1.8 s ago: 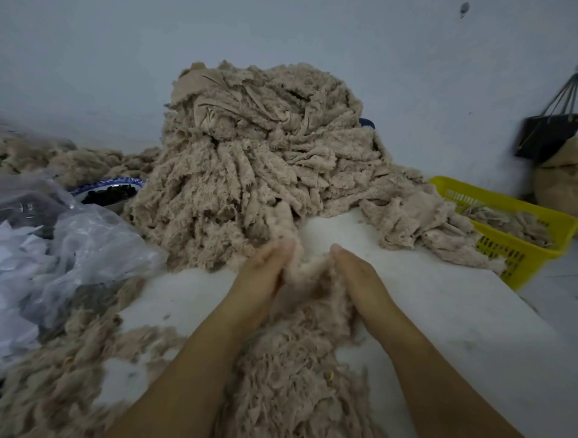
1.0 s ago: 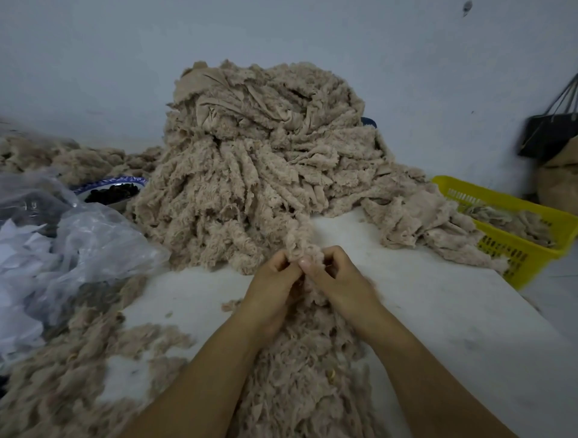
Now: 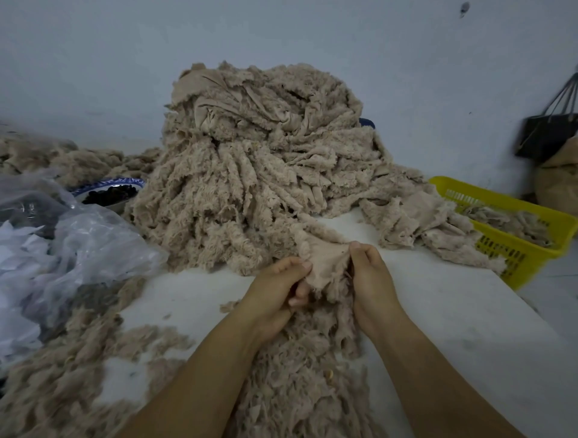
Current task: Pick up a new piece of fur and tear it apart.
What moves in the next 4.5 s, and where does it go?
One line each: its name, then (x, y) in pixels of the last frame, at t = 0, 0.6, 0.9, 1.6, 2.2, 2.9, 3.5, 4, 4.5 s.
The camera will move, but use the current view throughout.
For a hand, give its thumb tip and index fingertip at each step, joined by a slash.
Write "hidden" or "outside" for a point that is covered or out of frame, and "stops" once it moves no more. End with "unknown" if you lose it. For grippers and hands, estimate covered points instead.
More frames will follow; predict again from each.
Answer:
small beige fur piece: (325, 262) (296, 263) (330, 277) (336, 276) (310, 280) (320, 270) (289, 268) (316, 268) (320, 284)
left hand: (308, 266)/(305, 272) (272, 241)/(295, 255) (324, 256)/(331, 311) (330, 271)/(333, 310) (294, 251)/(298, 261) (323, 274)/(326, 280) (250, 239)/(268, 239) (294, 241)/(314, 248) (315, 253)/(324, 270)
right hand: (351, 242)/(341, 251) (320, 255)/(320, 270) (340, 250)/(319, 262) (343, 255)/(328, 260) (316, 252)/(311, 248) (335, 240)/(317, 249) (320, 264)/(314, 276) (336, 246)/(306, 254) (296, 274)/(291, 264)

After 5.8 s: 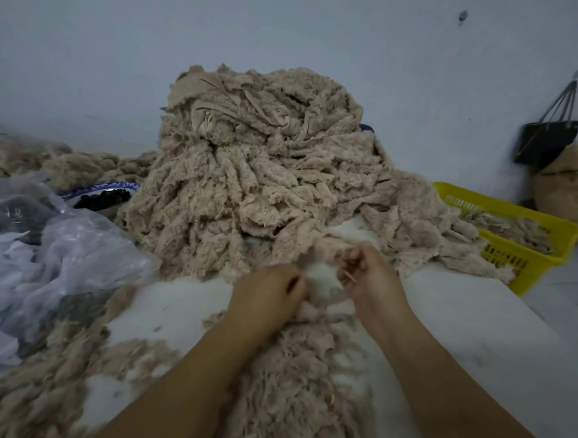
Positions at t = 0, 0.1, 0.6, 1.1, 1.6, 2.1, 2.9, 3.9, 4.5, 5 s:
long beige fur piece: (316, 246) (307, 240) (312, 259) (314, 256) (339, 287) (300, 339) (325, 287) (304, 320) (283, 250) (317, 238)
left hand: (303, 272)/(296, 287) (269, 261)/(266, 279) (299, 272)/(304, 242) (298, 251)/(317, 245) (334, 274)/(347, 279) (303, 253)/(320, 268) (217, 231)/(258, 242) (296, 232)/(319, 253) (248, 226)/(263, 222) (206, 234)/(220, 230)
right hand: (356, 243)/(350, 259) (369, 241)/(367, 260) (323, 254)/(307, 277) (341, 236)/(320, 272) (347, 243)/(331, 259) (272, 303)/(289, 305) (322, 253)/(314, 238) (296, 276)/(293, 223) (302, 274)/(300, 257) (370, 256)/(375, 263)

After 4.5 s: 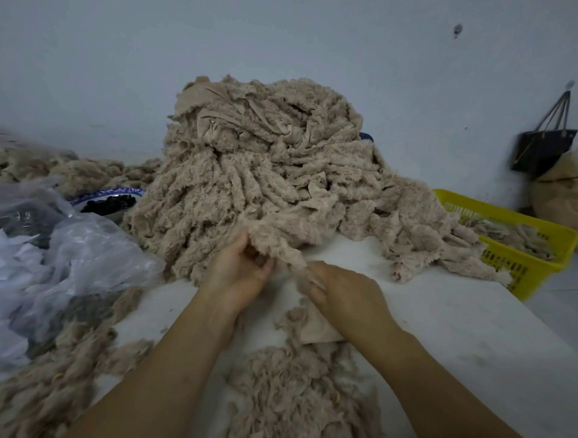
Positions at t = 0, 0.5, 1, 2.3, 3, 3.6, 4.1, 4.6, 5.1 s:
long beige fur piece: (287, 253) (320, 241) (331, 289) (318, 295) (281, 258) (354, 296) (246, 262) (276, 272) (317, 271)
left hand: (253, 230)/(267, 226) (212, 238)/(225, 234) (309, 232)/(326, 260) (300, 238)/(311, 257) (270, 210)/(281, 211) (352, 299)/(352, 317) (262, 205)/(266, 218) (279, 207)/(293, 206) (323, 250)/(323, 255)
right hand: (306, 276)/(304, 260) (373, 259)/(377, 266) (342, 240)/(320, 263) (351, 256)/(351, 258) (350, 250)/(345, 262) (346, 262)/(337, 268) (361, 246)/(349, 265) (278, 286)/(276, 287) (327, 242)/(317, 246)

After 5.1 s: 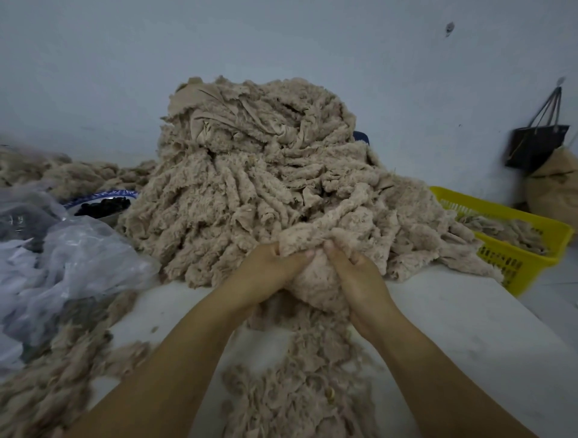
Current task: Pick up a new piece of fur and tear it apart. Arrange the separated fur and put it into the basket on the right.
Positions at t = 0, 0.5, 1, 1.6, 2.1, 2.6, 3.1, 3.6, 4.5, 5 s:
long beige fur piece: (312, 269) (277, 254) (288, 247) (271, 255) (261, 243) (376, 226) (414, 233) (414, 233) hidden hidden
fluffy beige fur piece: hidden hidden hidden hidden hidden hidden (335, 225) (265, 250) (299, 235) (313, 250)
left hand: (317, 249)/(317, 253) (255, 221)/(269, 226) (285, 221)/(302, 228) (256, 229)/(275, 229) (255, 215)/(269, 223) (337, 263)/(339, 241) (334, 237)/(328, 217) (240, 207)/(236, 210) (258, 224)/(271, 216) (279, 237)/(264, 209)
right hand: (321, 240)/(312, 244) (343, 227)/(350, 266) (318, 241)/(305, 276) (306, 246)/(322, 281) (308, 246)/(300, 266) (394, 212)/(369, 212) (300, 284)/(296, 289) (312, 270)/(314, 285) (353, 244)/(365, 229) (310, 281)/(326, 290)

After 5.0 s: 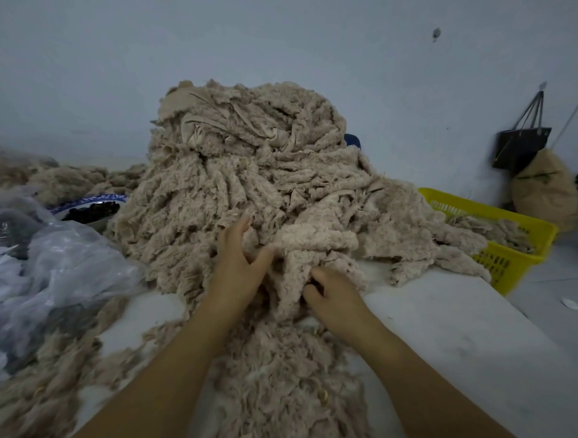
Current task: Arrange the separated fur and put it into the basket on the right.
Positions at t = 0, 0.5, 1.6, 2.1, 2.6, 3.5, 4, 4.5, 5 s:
fluffy beige fur piece: (305, 253) (290, 235) (304, 247) (404, 221) (475, 251) (475, 251) (475, 251) hidden hidden
beige fur fabric sheet: hidden hidden hidden hidden (314, 242) (310, 260) (313, 235) (317, 256) (313, 268)
left hand: (271, 240)/(256, 212) (256, 210)/(257, 219) (279, 238)/(290, 246) (278, 231)/(284, 231) (304, 246)/(305, 259) (275, 232)/(286, 242) (335, 265)/(340, 269) (280, 306)/(272, 274) (303, 241)/(287, 264)
right hand: (302, 283)/(318, 292) (296, 273)/(296, 283) (311, 258)/(313, 245) (387, 221)/(372, 221) (317, 244)/(293, 254) (320, 255)/(305, 250) (328, 236)/(289, 253) (354, 242)/(330, 239) (316, 251)/(293, 255)

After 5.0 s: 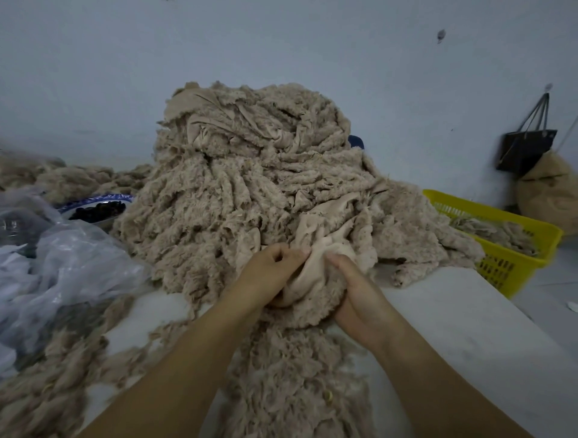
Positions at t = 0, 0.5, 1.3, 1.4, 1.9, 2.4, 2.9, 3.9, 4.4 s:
beige fur fabric sheet: (318, 269) (299, 257) (314, 246) (316, 246) (316, 253) (310, 260) (309, 252) stops
left hand: (308, 242)/(292, 265) (236, 229)/(244, 243) (328, 276)/(312, 280) (324, 282)/(308, 287) (286, 259)/(270, 285) (279, 228)/(307, 260) (296, 233)/(304, 249) (288, 239)/(296, 242) (302, 232)/(312, 271)
right hand: (321, 251)/(298, 256) (334, 243)/(319, 245) (353, 239)/(323, 237) (349, 243)/(326, 245) (365, 255)/(364, 246) (313, 250)/(300, 246) (312, 249)/(289, 265) (334, 261)/(330, 256) (312, 267)/(308, 263)

